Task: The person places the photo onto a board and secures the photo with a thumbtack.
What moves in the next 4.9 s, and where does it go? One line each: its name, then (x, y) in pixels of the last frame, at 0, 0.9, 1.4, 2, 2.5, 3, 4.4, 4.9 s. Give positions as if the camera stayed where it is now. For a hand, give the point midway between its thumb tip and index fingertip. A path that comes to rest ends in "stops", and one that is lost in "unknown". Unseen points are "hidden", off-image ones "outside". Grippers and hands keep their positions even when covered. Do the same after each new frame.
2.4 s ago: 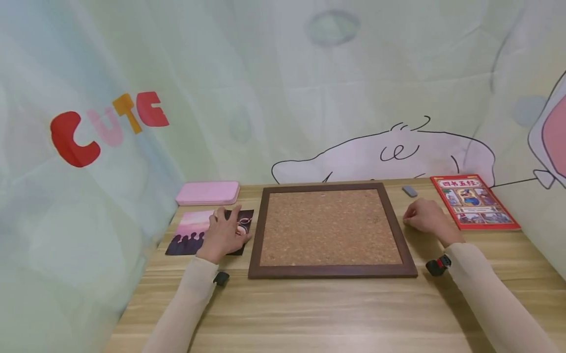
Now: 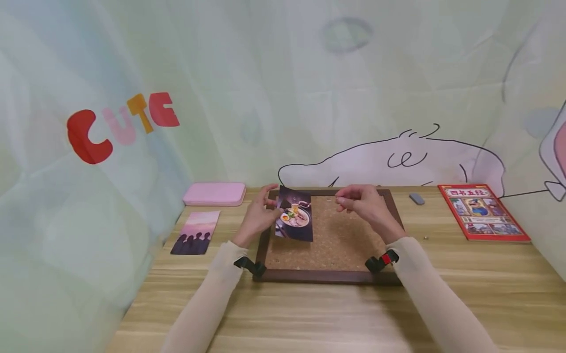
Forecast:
dark ramen bowl photo: (294, 216) (296, 222) (294, 226) (291, 229) stops
small metal thumbtack: (336, 200) (304, 202) (298, 207) (294, 210) stops
left hand: (270, 198) (274, 211) (271, 213) (267, 216) stops
right hand: (326, 198) (295, 202) (288, 206) (285, 211) stops

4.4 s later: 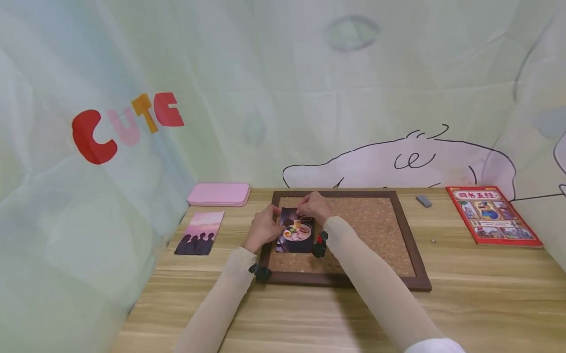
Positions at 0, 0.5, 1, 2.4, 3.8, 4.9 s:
dark ramen bowl photo: (295, 230) (295, 231) (293, 233) (307, 234) stops
pink sunset silhouette photo: (200, 233) (200, 233) (200, 233) (200, 233) (206, 232) (215, 223)
left hand: (272, 219) (272, 219) (269, 220) (208, 209) (189, 227) (196, 211)
right hand: (288, 211) (289, 212) (290, 213) (376, 207) (417, 236) (415, 236)

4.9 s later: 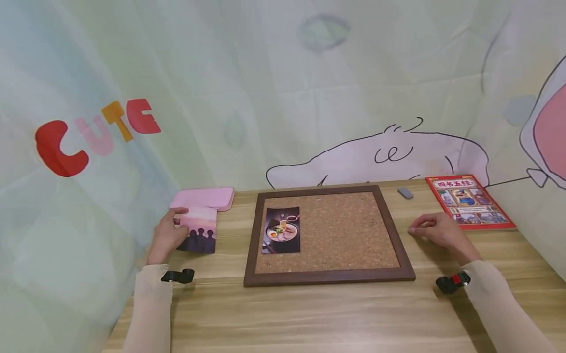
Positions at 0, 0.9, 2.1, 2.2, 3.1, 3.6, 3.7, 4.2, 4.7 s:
pink sunset silhouette photo: (197, 229) (228, 212) (277, 209) (282, 208) (319, 210) (330, 212) (333, 213) (348, 214) (355, 217)
small metal thumbtack: (409, 232) (409, 215) (389, 204) (387, 203) (370, 199) (364, 199) stops
left hand: (178, 218) (204, 199) (254, 198) (259, 196) (297, 194) (309, 197) (311, 198) (324, 200) (331, 206)
right hand: (399, 229) (398, 211) (376, 201) (374, 200) (357, 197) (352, 197) stops

